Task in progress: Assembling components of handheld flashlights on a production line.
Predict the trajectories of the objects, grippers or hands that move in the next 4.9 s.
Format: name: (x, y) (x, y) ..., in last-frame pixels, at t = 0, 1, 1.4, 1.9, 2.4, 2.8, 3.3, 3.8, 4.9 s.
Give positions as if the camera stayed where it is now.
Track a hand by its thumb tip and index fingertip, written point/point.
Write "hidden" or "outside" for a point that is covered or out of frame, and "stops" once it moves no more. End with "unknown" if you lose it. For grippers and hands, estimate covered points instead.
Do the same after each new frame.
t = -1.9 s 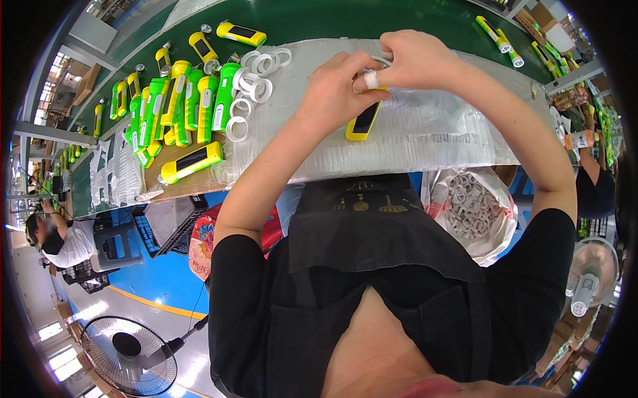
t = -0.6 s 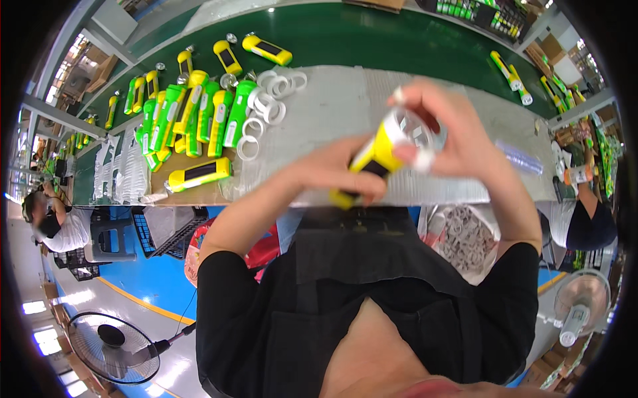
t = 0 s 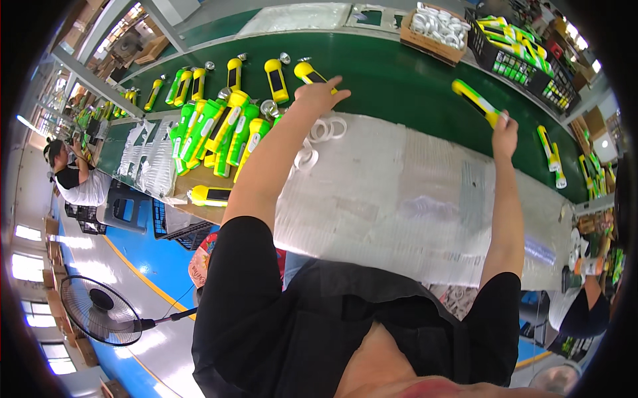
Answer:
yellow and green flashlight: (478, 103) (510, 137) stops
yellow and green flashlight: (313, 78) (381, 301) (397, 296) (426, 287) (369, 271) (367, 210) (370, 212) (371, 228) (378, 223)
white plastic ring: (503, 122) (517, 158) stops
white plastic ring: hidden hidden hidden hidden hidden hidden (366, 156) (372, 174) (403, 169)
left hand: (350, 95)/(339, 78) (394, 197)/(406, 196) (405, 235)/(419, 225) (406, 211)/(412, 186) (371, 217)/(390, 204) (359, 130)/(363, 103) (362, 169)/(359, 154) (368, 191)/(375, 170) (403, 196)/(400, 170)
right hand: (501, 109)/(505, 116) (396, 248)/(375, 231) (406, 229)/(397, 213) (443, 229)/(430, 213) (374, 218)/(364, 203) (380, 171)/(374, 154) (370, 169)/(367, 152) (382, 175)/(383, 140) (399, 182)/(426, 161)

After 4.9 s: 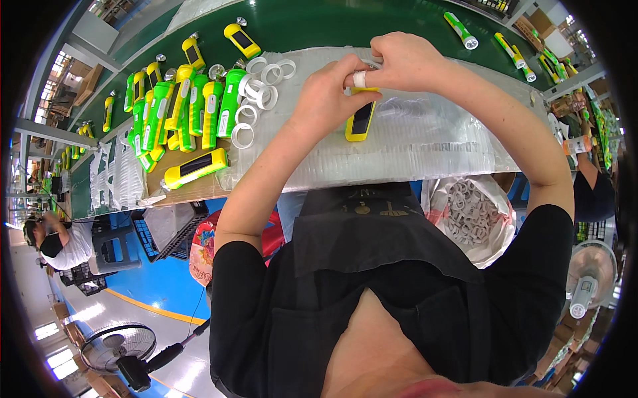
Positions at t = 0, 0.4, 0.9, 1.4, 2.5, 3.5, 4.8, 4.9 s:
yellow and green flashlight: (362, 111) (363, 110) (380, 119) (423, 19) (460, 25) stops
yellow and green flashlight: (241, 40) (241, 40) (241, 40) (248, 35) (376, 159) (415, 150) (353, 100) (353, 100)
white plastic ring: (367, 72) (371, 70) (409, 99) (444, 30) (467, 35) stops
left hand: (376, 96)/(364, 73) (380, 100)/(369, 74) (380, 134)/(378, 103) (282, 42)/(269, 35) (356, 106)/(362, 106) (382, 115)/(379, 89) (300, 53)/(293, 31) (298, 64)/(292, 42)
right hand: (367, 85)/(386, 62) (366, 82)/(377, 64) (392, 81)/(379, 63) (437, 22)/(447, 23) (361, 140)/(347, 130) (414, 115)/(393, 110) (352, 79)/(331, 77) (352, 79)/(331, 77)

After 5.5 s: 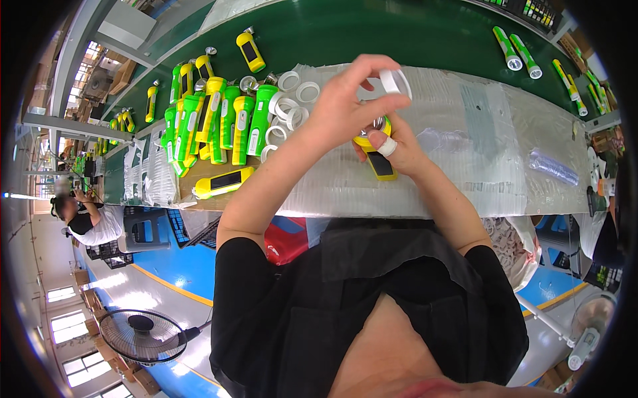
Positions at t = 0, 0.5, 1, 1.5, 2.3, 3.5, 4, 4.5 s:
yellow and green flashlight: (377, 149) (375, 146) (377, 145) (393, 140) (404, 134) (403, 135) (412, 139) (389, 59)
white plastic ring: (396, 85) (377, 76) (366, 117) (390, 133) (397, 139) (409, 129) (420, 159) (416, 47)
left hand: (401, 103)/(392, 67) (385, 97)/(368, 68) (370, 142)/(367, 115) (397, 148)/(392, 117) (409, 143)/(405, 119) (416, 141)/(410, 116) (405, 201)/(412, 120) (365, 66)/(351, 34)
right hand: (368, 132)/(357, 114) (365, 127)/(357, 110) (375, 119)/(366, 89) (408, 136)/(393, 111) (415, 138)/(412, 105) (411, 123)/(425, 98) (431, 156)/(429, 123) (416, 40)/(412, 36)

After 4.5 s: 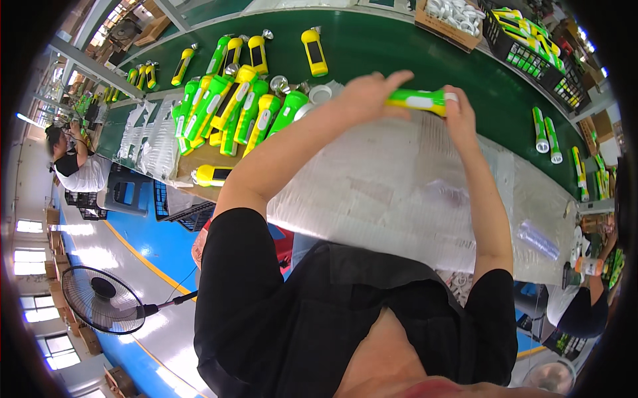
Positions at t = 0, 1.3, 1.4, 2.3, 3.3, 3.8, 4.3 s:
yellow and green flashlight: (419, 100) (541, 132) stops
yellow and green flashlight: (315, 52) (398, 268) (401, 268) (442, 271) (407, 176) (414, 194) (424, 217)
white plastic ring: (452, 102) (547, 148) stops
white plastic ring: hidden hidden hidden hidden hidden (423, 153) (429, 179)
left hand: (399, 104)/(396, 70) (405, 184)/(417, 174) (410, 208)/(425, 196) (429, 208)/(438, 184) (337, 122)/(353, 104) (390, 150)/(392, 133) (392, 168)/(404, 150)
right hand: (452, 94)/(449, 88) (400, 234)/(384, 216) (400, 229)/(387, 211) (448, 217)/(432, 200) (391, 144)/(394, 125) (391, 144)/(391, 127) (405, 157)/(412, 125)

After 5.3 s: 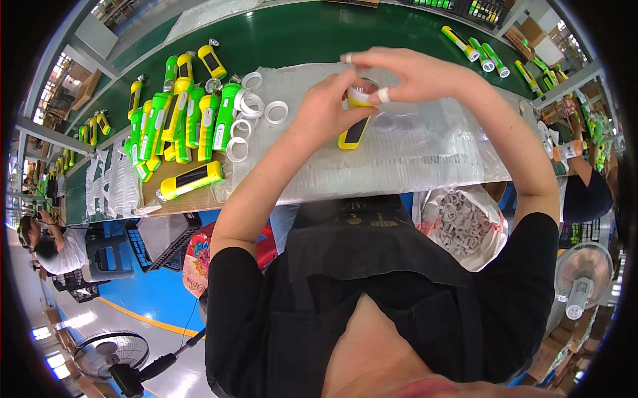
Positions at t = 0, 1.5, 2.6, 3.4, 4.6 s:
yellow and green flashlight: (355, 121) (361, 47) (468, 49) stops
yellow and green flashlight: (211, 62) (211, 62) (368, 171) (411, 166) (342, 114)
white plastic ring: (363, 93) (372, 58) (479, 63) stops
left hand: (371, 110)/(359, 88) (308, 54)/(297, 25) (362, 120)/(365, 113) (384, 125)/(376, 103) (298, 108)/(295, 77)
right hand: (360, 95)/(371, 75) (370, 55)/(354, 41) (351, 163)/(340, 152) (415, 135)/(399, 126) (342, 90)/(325, 79)

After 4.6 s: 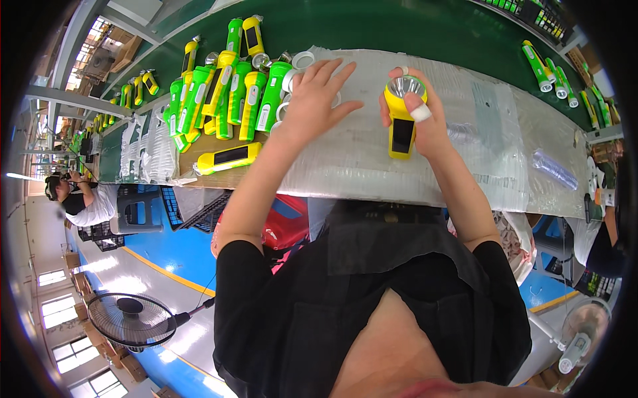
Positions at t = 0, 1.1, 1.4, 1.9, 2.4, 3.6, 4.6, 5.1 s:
yellow and green flashlight: (403, 119) (420, 134) (421, 138) (419, 141) (415, 140) (505, 49) (532, 69) (532, 69)
yellow and green flashlight: (228, 157) (228, 157) (228, 157) (228, 157) (228, 157) (227, 163) (409, 188) (414, 165)
white plastic ring: hidden (410, 93) (416, 98) (423, 95) (438, 90) (513, 66) (539, 87) (539, 87)
white plastic ring: (301, 87) (301, 87) (301, 87) (301, 87) (301, 87) (301, 87) (304, 89) (354, 93)
left hand: (355, 97)/(355, 64) (404, 122)/(410, 93) (425, 126)/(418, 95) (430, 122)/(423, 92) (434, 121)/(435, 93) (251, 167)/(234, 143) (320, 110)/(300, 78) (324, 76)/(312, 60)
right hand: (407, 92)/(388, 73) (419, 103)/(421, 73) (434, 117)/(420, 90) (425, 112)/(425, 92) (429, 98)/(445, 87) (509, 56)/(521, 52) (410, 161)/(383, 147) (418, 129)/(393, 126)

